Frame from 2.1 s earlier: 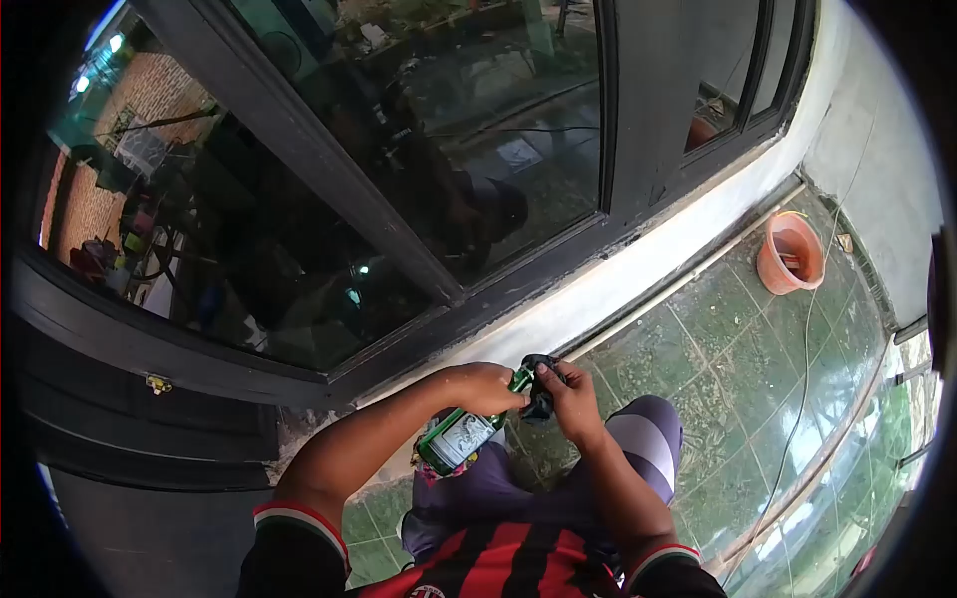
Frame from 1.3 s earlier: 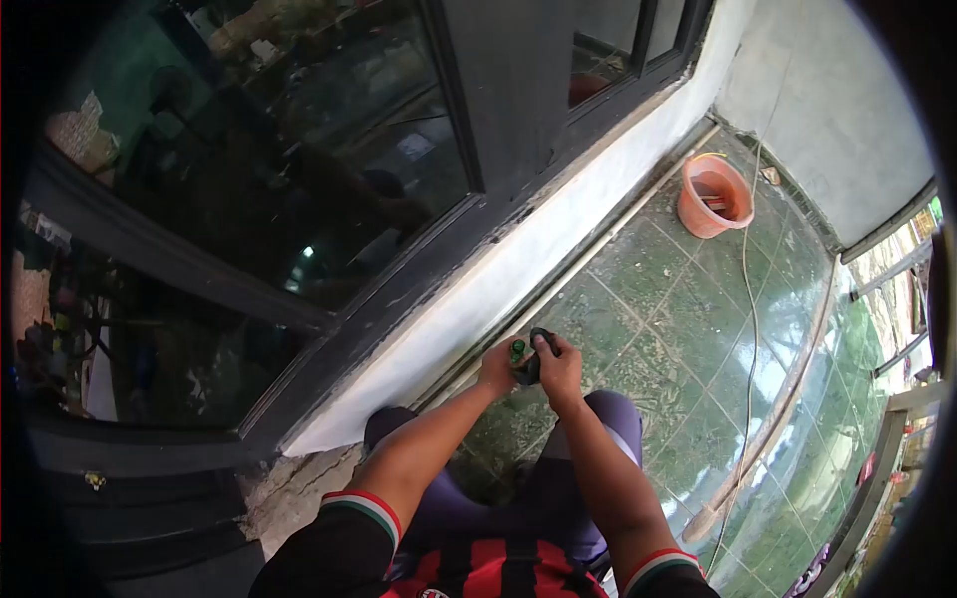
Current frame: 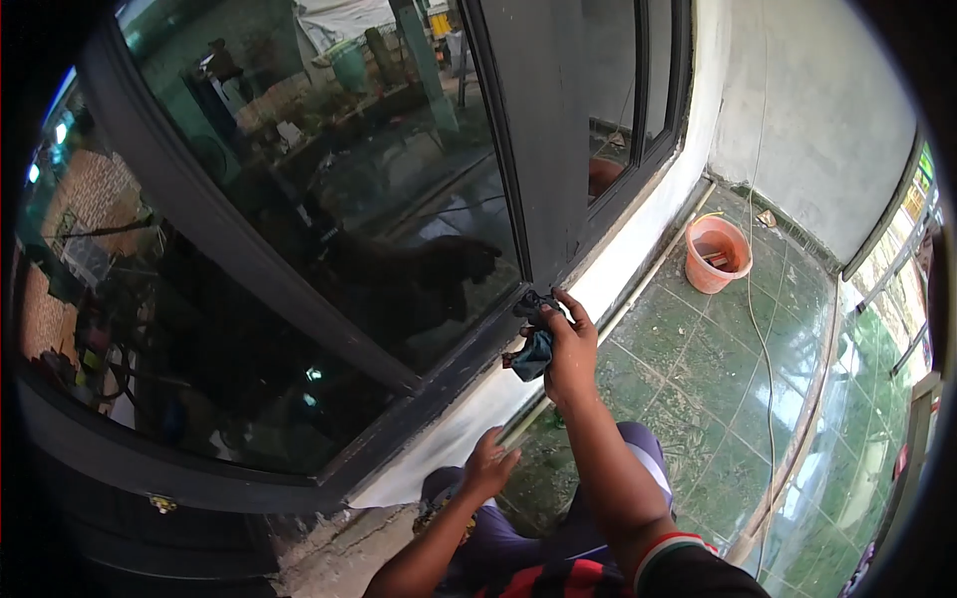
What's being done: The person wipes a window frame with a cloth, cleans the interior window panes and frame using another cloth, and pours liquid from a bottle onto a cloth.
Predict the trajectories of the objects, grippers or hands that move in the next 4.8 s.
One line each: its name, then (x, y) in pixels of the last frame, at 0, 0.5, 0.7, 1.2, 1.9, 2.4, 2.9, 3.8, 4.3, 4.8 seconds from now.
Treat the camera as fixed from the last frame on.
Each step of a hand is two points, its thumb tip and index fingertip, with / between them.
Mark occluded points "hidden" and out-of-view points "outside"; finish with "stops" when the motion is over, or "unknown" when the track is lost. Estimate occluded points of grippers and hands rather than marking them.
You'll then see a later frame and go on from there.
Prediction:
dark teal cloth: (532, 338) (507, 317) (508, 323) (497, 329) (450, 373) (440, 372) (447, 361) (532, 299) (502, 316) (446, 375)
left hand: (515, 455)/(497, 430) (289, 533)/(273, 525) (245, 539)/(226, 527) (208, 532)/(190, 521) (202, 521)/(183, 510) (212, 505)/(183, 498) (211, 491)/(191, 490) (214, 494)/(193, 490) stops
right hand: (548, 307)/(545, 298) (525, 290)/(525, 284) (501, 314)/(509, 307) (512, 298)/(509, 295) (449, 372)/(456, 356) (440, 387)/(439, 367) (450, 375)/(450, 356) (524, 301)/(535, 284) (492, 320)/(507, 301) (442, 377)/(453, 360)

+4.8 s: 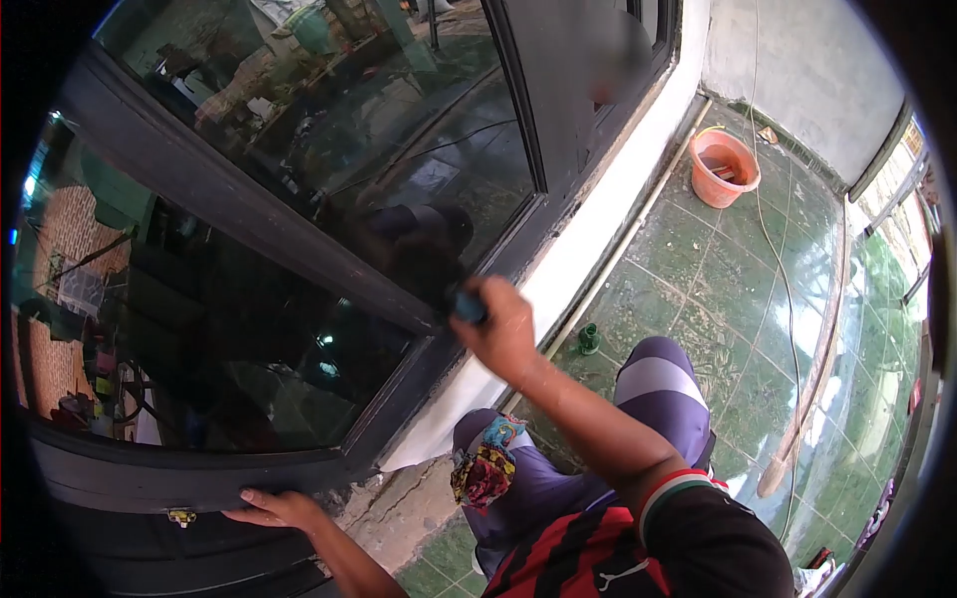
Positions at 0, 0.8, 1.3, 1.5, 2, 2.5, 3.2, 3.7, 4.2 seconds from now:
dark teal cloth: (467, 305) (498, 264) (507, 249) (543, 208) (475, 384) (426, 501) (402, 510) (412, 511) (414, 507)
multicolored patterned cloth: (486, 465) (486, 465) (486, 465) (486, 465) (486, 465) (486, 465) (476, 422) (549, 204) (535, 212)
left hand: (236, 491)/(220, 495) (237, 491)/(220, 490) (237, 488)/(218, 492) (236, 488)/(219, 491) (303, 521)/(257, 518) (405, 502)/(379, 479) (369, 513)/(344, 492) (384, 515)/(360, 492) (386, 509)/(363, 486)
right hand: (462, 307)/(473, 286) (483, 276)/(499, 250) (493, 261)/(511, 233) (526, 218)/(546, 199) (466, 395)/(469, 371) (478, 425)/(472, 407) (495, 376)/(489, 367) (542, 195)/(550, 195) (525, 228)/(526, 206)

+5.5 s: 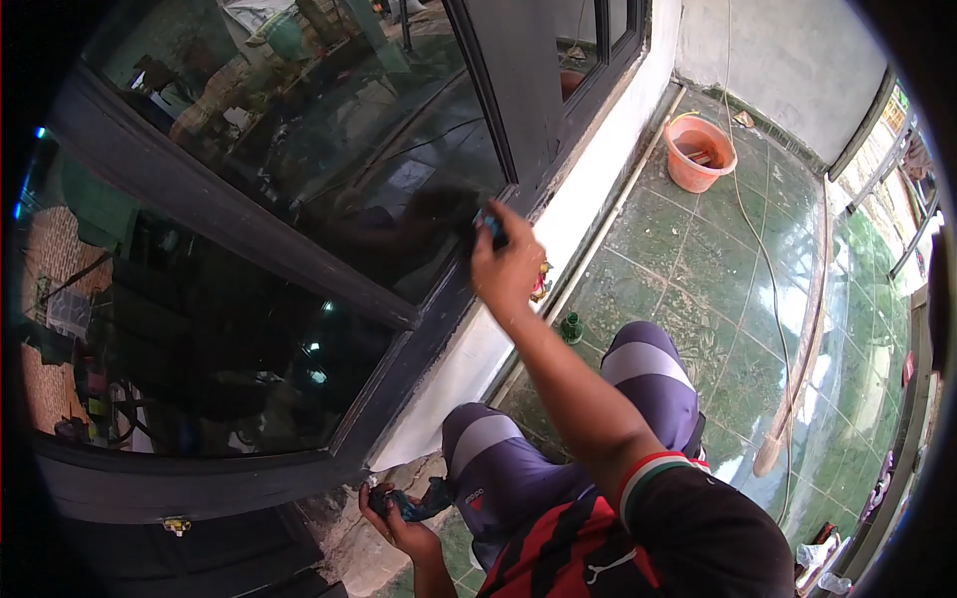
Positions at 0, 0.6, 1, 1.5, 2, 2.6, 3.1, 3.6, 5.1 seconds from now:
dark teal cloth: (411, 502) (415, 501) (420, 498) (417, 500) (413, 503) (412, 493) stops
multicolored patterned cloth: (535, 277) (515, 317) (490, 333) (515, 312) (533, 286) (540, 280) (548, 288) (516, 303) (515, 328)
left hand: (388, 504)/(366, 483) (395, 500)/(369, 479) (404, 498)/(377, 476) (399, 504)/(372, 483) (394, 504)/(366, 484) (391, 492)/(369, 471) stops
right hand: (485, 228)/(492, 204) (455, 286)/(450, 273) (464, 259)/(466, 246) (464, 260)/(465, 252) (472, 249)/(474, 234) (460, 262)/(464, 253) (491, 221)/(494, 210) (496, 217)/(497, 208) (437, 298)/(439, 290)

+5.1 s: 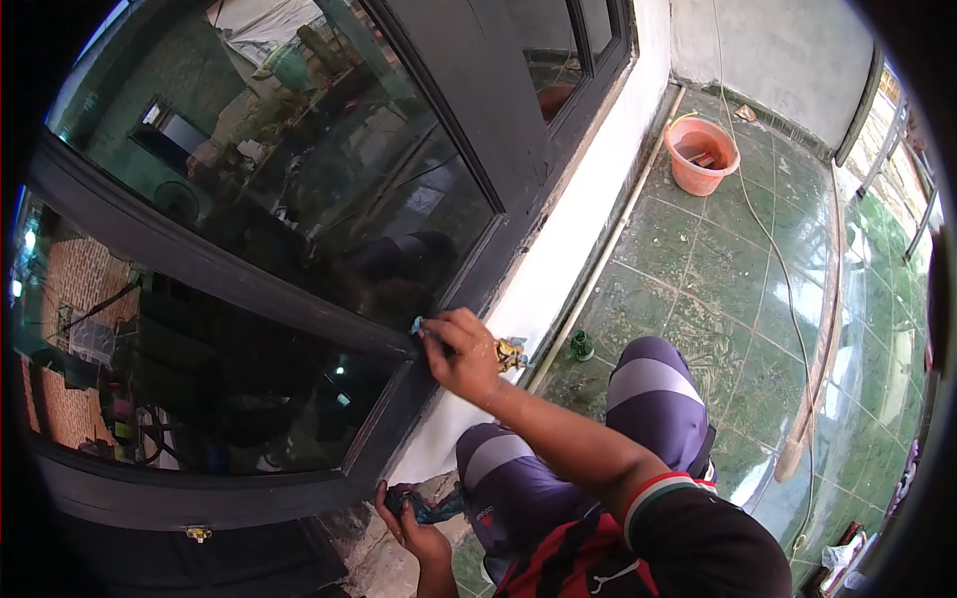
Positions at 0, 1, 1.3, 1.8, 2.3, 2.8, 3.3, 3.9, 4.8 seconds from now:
multicolored patterned cloth: (507, 354) (541, 321) (452, 284) (451, 293) (451, 303) (433, 325) (504, 339) (511, 329) (546, 283)
right hand: (432, 329)/(432, 322) (461, 293)/(456, 275) (467, 291)/(457, 274) (456, 293)/(450, 280) (445, 314)/(446, 299) (440, 327)/(435, 318) (440, 331)/(432, 323) (487, 255)/(486, 245) (483, 262)/(476, 254)

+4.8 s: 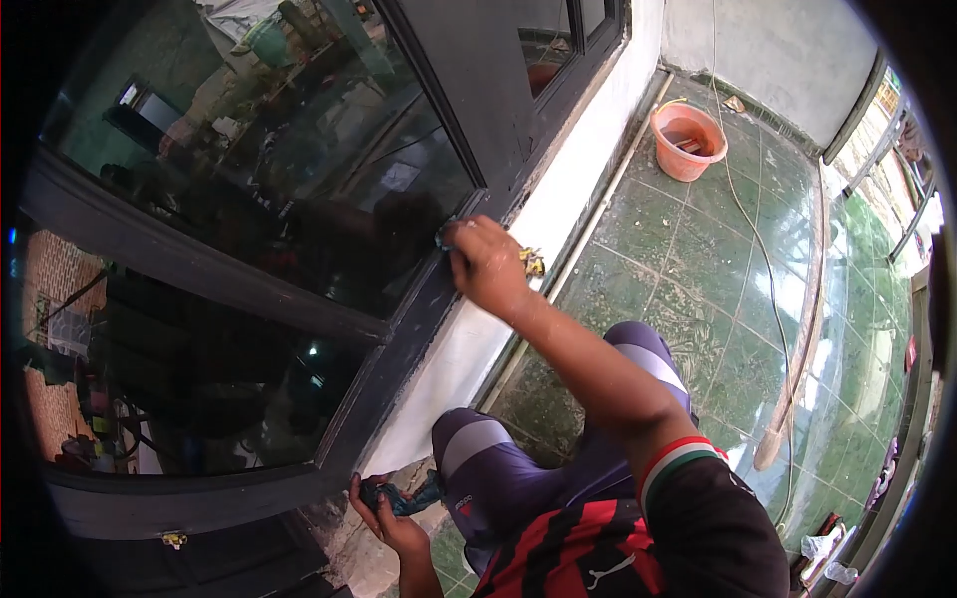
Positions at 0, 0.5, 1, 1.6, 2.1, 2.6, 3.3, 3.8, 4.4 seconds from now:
multicolored patterned cloth: (529, 263) (526, 271) (479, 341) (405, 318) (396, 320) (394, 325) (421, 282) (448, 237) (478, 188)
right hand: (462, 240)/(454, 230) (464, 219)/(467, 205) (408, 321)/(398, 302) (414, 323)/(399, 303) (410, 326)/(402, 310) (405, 337)/(398, 320) (412, 302)/(421, 289) (441, 254)/(451, 239) (481, 190)/(480, 174)

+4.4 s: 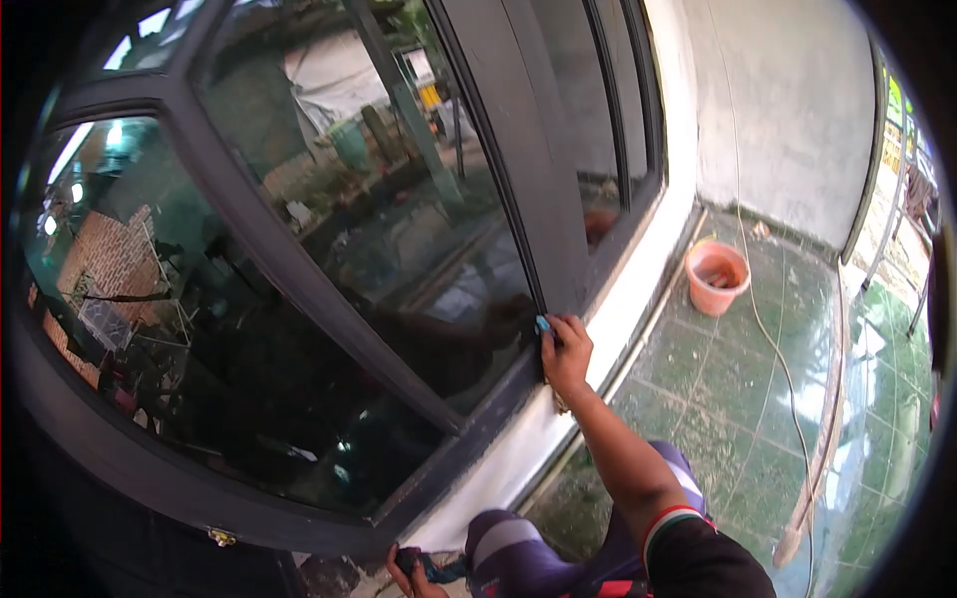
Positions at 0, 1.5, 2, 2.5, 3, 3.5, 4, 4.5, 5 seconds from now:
green glass bottle: (592, 446) (592, 446) (592, 446) (592, 446) (592, 446) (598, 458) (606, 473) (548, 584) outside
dark teal cloth: (431, 567) hidden (455, 541) (452, 535) (438, 557) hidden hidden hidden hidden
multicolored patterned cloth: (546, 327) (578, 362) (516, 444) (438, 518) (459, 537) (435, 523) (440, 474) outside hidden
left hand: (414, 561)/(412, 550) (412, 549)/(395, 533) (434, 536)/(411, 513) (454, 540)/(442, 512) (421, 554)/(403, 530) (413, 543)/(424, 532) (426, 481)/(433, 460) outside unknown
right hand: (548, 329)/(548, 317) (533, 317)/(531, 298) (533, 377)/(532, 355) (466, 538)/(453, 523) (605, 442)/(600, 418) (592, 446)/(592, 441) (599, 469)/(609, 466) outside outside

